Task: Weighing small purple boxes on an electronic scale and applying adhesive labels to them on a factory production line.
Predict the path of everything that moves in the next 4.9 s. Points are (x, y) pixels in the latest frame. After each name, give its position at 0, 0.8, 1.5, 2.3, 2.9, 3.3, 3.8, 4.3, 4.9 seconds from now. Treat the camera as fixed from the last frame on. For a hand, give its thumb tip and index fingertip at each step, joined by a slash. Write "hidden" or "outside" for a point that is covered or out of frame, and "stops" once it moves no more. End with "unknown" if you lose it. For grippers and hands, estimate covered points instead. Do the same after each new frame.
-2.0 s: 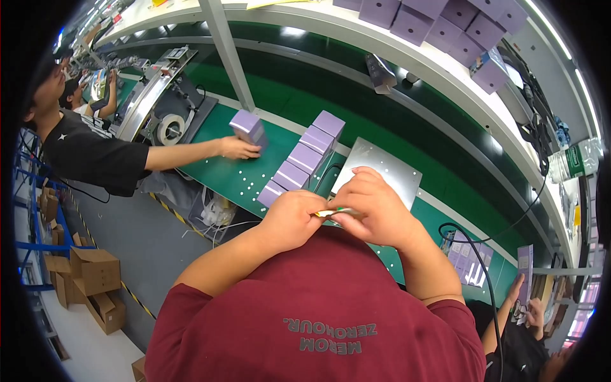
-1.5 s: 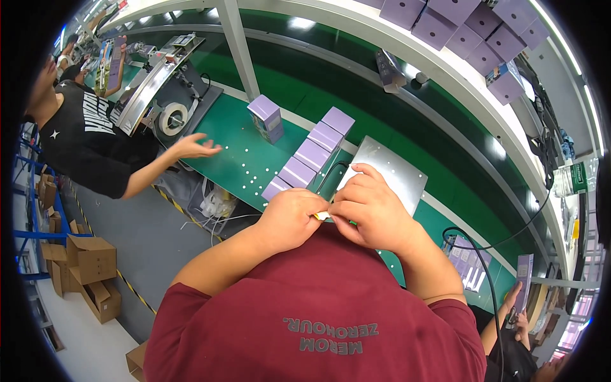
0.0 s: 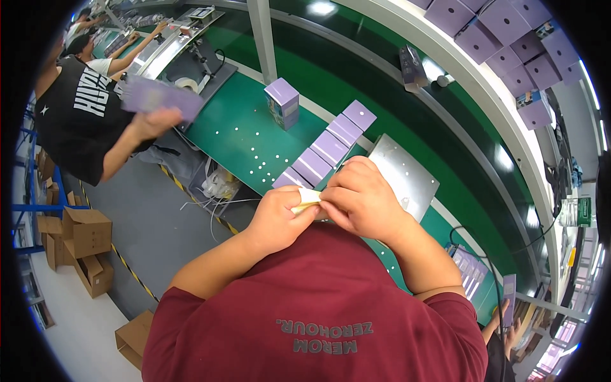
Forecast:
yellow sticker sheet: (307, 200) (303, 210) (298, 212) (282, 211) (290, 205) (292, 206) (295, 209) (296, 205) (314, 200)
left hand: (317, 208)/(320, 200) (292, 218)/(299, 208) (301, 220)/(305, 215) (289, 216)/(290, 217) (293, 214)/(293, 214) (296, 214)/(294, 215) (297, 218)/(293, 218) (284, 201)/(287, 206) (299, 203)/(306, 207)
right hand: (329, 206)/(329, 200) (350, 138)/(349, 136) (318, 205)/(315, 201) (300, 211)/(296, 206) (306, 213)/(304, 204) (307, 213)/(307, 205) (308, 216)/(310, 208) (310, 214)/(313, 209) (316, 212)/(320, 207)

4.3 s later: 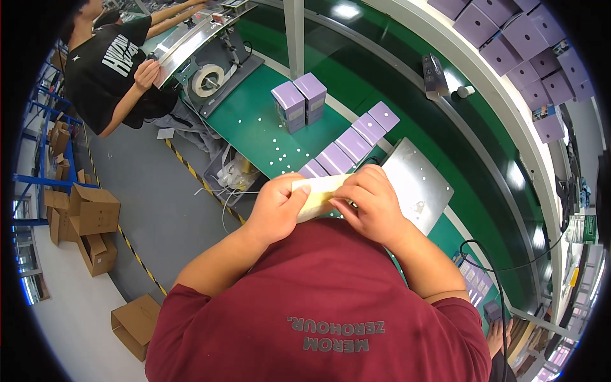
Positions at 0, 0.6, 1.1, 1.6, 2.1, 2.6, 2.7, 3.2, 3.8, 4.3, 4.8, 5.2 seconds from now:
yellow sticker sheet: (320, 195) (340, 190) (323, 180) (314, 189) (294, 187) (332, 188) (335, 183) (323, 184) (292, 184) (271, 187) (293, 184) (305, 184)
left hand: (308, 190)/(311, 196) (324, 193)/(330, 197) (325, 194)/(329, 199) (285, 186)/(289, 185) (274, 195)/(271, 189) (322, 209)/(327, 201) (325, 210)/(328, 208) (326, 211)/(322, 212) (304, 213)/(303, 212) (272, 206)/(275, 199) (289, 207)/(294, 201) (301, 211)/(304, 204)
right hand: (333, 205)/(338, 199) (340, 202)/(345, 198) (340, 202)/(337, 196) (370, 160)/(369, 158) (364, 160)/(361, 150) (361, 175)/(368, 156) (349, 202)/(353, 190) (336, 213)/(337, 208) (315, 211)/(313, 207) (347, 162)/(348, 161) (315, 207)/(315, 200) (315, 209)/(318, 201)

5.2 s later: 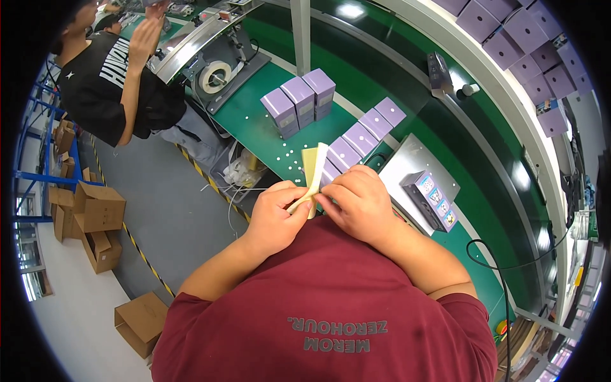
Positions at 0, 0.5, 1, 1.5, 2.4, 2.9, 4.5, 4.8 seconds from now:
yellow sticker sheet: (313, 175) (308, 176) (289, 192) (283, 207) (320, 211) hidden (329, 206) (321, 205)
left hand: (309, 202)/(312, 195) (305, 204)/(306, 199) (265, 207)/(268, 200) (262, 213)/(264, 210) (302, 213)/(301, 214) unknown
right hand: (323, 199)/(326, 191) (322, 202)/(319, 194) (344, 171)/(343, 169) (352, 179)/(348, 171) (339, 169)/(342, 166) (343, 168)/(346, 166) (369, 195)/(367, 180) (440, 226)/(463, 204)

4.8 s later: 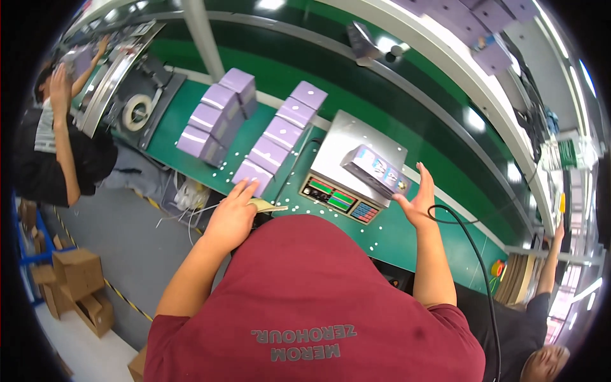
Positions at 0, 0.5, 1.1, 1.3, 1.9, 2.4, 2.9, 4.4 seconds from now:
yellow sticker sheet: (266, 206) (262, 204) (200, 213) (205, 219) (219, 182) (257, 219) (292, 159) (328, 154)
row of purple boxes: (275, 145) (275, 145) (275, 145) (275, 145) (275, 145) (278, 147) (342, 139) (370, 148)
small purple box: (308, 95) (308, 95) (308, 95) (308, 95) (308, 95) (309, 95) (423, 140) (420, 139)
small purple box: (376, 172) (376, 163) (164, 193) (167, 202) (192, 165) stops
left hand: (252, 214)/(252, 212) (241, 222)/(241, 217) (189, 229)/(191, 217) (189, 224)/(191, 216) (217, 191)/(218, 184) (243, 224)/(250, 218) (271, 165)/(277, 163) (308, 145)/(317, 143)
right hand: (397, 193)/(414, 166) (400, 182)/(408, 157) (218, 178)/(218, 158) (195, 183)/(201, 168) (235, 176)/(231, 148) (319, 90)/(317, 96) (417, 148)/(408, 144) (412, 170)/(426, 150)

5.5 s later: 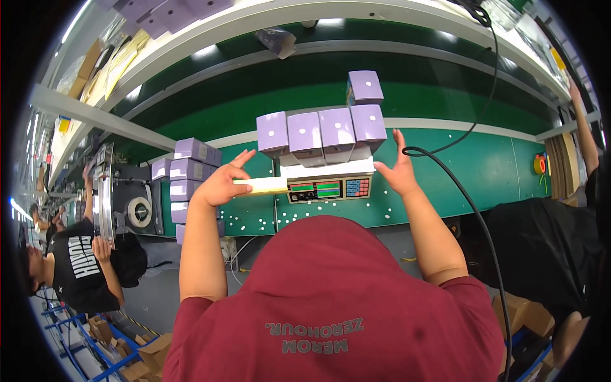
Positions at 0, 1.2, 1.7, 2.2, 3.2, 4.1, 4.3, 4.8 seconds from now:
yellow sticker sheet: (261, 185) (421, 178) (273, 223) (248, 242) (246, 224) (234, 219) stops
row of purple boxes: (321, 134) (446, 162) (448, 162) (448, 162) hidden hidden hidden hidden
small purple box: (365, 89) (365, 89) (391, 118) (404, 152) hidden hidden hidden hidden
small purple box: (183, 233) (183, 233) (183, 233) (183, 233) (224, 220) (198, 225) stops
row of purple boxes: (192, 180) (192, 180) (192, 180) (192, 180) (237, 165) (222, 163) stops
left hand: (249, 191)/(248, 189) (413, 171)/(412, 169) (266, 234)/(270, 233) (237, 256)/(242, 253) (238, 234)/(245, 228) (235, 233)/(230, 220) (240, 234)/(240, 232) (233, 230)/(231, 231)
right hand: (376, 162)/(398, 130) (437, 146)/(457, 127) (396, 103)/(406, 87) (399, 130)/(405, 114) (251, 118)/(252, 116) (242, 215)/(244, 206) (239, 208)/(238, 197) (249, 208)/(250, 201)

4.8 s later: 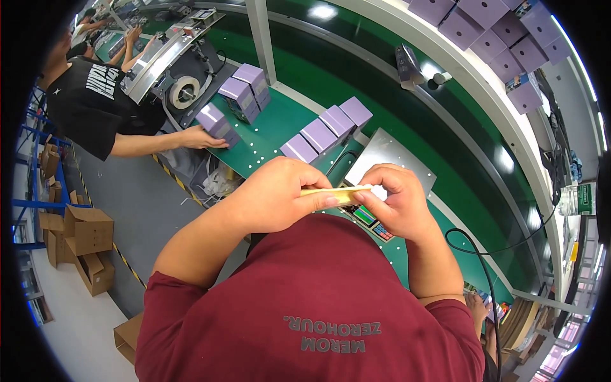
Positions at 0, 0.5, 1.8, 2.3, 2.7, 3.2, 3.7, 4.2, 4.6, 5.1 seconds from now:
yellow sticker sheet: (339, 195) (324, 195) (300, 190) (292, 189) (301, 184) (316, 163) (303, 186) (256, 194) (263, 195) (277, 195)
left hand: (332, 202)/(319, 198) (317, 195)/(315, 193) (302, 197)/(304, 193) (280, 196)/(285, 188) (281, 190)/(290, 181) (311, 187)/(316, 182) (305, 191)/(309, 184) (257, 189)/(261, 182) (263, 189)/(268, 185) (281, 191)/(282, 194)
right hand: (356, 195)/(362, 191) (349, 195)/(353, 195) (335, 195)/(331, 186) (360, 111)/(362, 108) (335, 190)/(328, 179) (336, 186)/(340, 177) (319, 189)/(320, 182) (341, 141)/(341, 140) (343, 126)/(343, 125) (292, 191)/(291, 182)

